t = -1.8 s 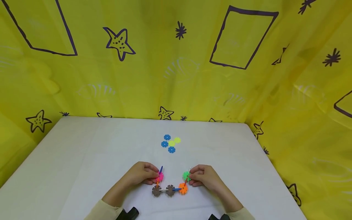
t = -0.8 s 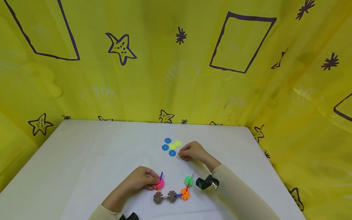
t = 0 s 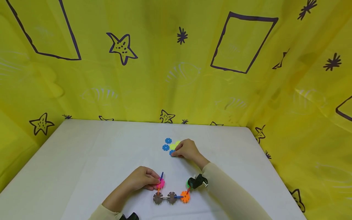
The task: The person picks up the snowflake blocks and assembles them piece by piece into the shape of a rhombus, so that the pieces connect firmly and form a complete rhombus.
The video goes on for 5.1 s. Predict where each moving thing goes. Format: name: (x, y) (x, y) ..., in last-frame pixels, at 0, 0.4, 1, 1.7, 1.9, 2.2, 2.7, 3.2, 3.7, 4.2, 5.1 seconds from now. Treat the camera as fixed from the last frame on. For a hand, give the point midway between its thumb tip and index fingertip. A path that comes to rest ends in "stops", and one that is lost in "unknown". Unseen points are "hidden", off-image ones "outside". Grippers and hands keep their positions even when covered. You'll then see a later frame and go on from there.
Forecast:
blue snowflake block: (172, 153) (172, 153) (173, 154) (172, 163) (171, 165) (169, 167) (167, 169) (167, 170) stops
left hand: (163, 182) (163, 182) (163, 182) (163, 182) (164, 182) (165, 181) (165, 181) (165, 181) (165, 181) (165, 180) (166, 170)
right hand: (176, 154) (176, 154) (176, 156) (173, 161) (173, 164) (170, 166) (169, 168) stops

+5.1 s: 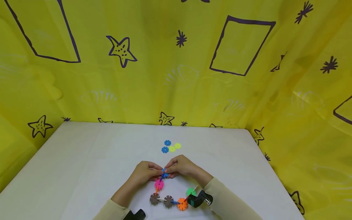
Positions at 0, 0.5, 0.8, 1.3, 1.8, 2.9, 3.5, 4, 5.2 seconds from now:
yellow snowflake block: (178, 145) (178, 145) (178, 146) (177, 145) (179, 145) (185, 171) (180, 174) (175, 175) (173, 175)
right hand: (167, 172) (180, 148) (182, 144) (180, 145) (182, 146) (188, 171) (183, 173) (179, 175) (177, 176)

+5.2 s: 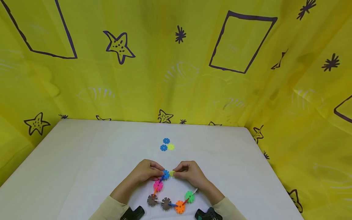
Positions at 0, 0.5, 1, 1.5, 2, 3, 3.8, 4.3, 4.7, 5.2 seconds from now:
right hand: (175, 174) (174, 176) (174, 176) (173, 176) (173, 176) (173, 176) (174, 173) (177, 148) (174, 145) (174, 147)

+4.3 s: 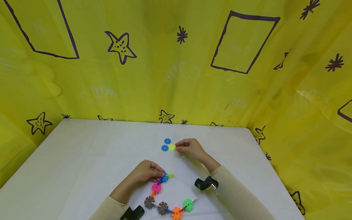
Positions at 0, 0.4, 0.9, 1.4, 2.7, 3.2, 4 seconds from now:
yellow snowflake block: (172, 147) (172, 147) (171, 147) (175, 150) (178, 175) (178, 175) (176, 177)
right hand: (178, 149) (175, 146) (175, 147) (178, 148) (181, 174) (180, 174) (178, 175)

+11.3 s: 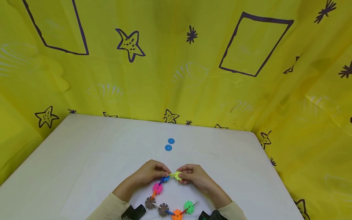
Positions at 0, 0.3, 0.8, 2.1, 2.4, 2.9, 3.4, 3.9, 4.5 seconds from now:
blue snowflake block: (166, 179) (165, 179) (165, 180) (165, 180) (165, 179) (163, 177) (159, 178) (157, 181) (155, 186)
yellow snowflake block: (172, 175) (172, 174) (172, 175) (172, 176) (172, 176) (169, 175) (165, 174) (163, 177) (161, 181)
yellow snowflake block: (178, 175) (178, 174) (178, 175) (177, 177) (177, 176) (174, 175) (170, 173) (168, 176) (166, 178)
right hand: (180, 175) (180, 173) (180, 173) (180, 175) (179, 174) (177, 173) (173, 171) (170, 172) (178, 141)

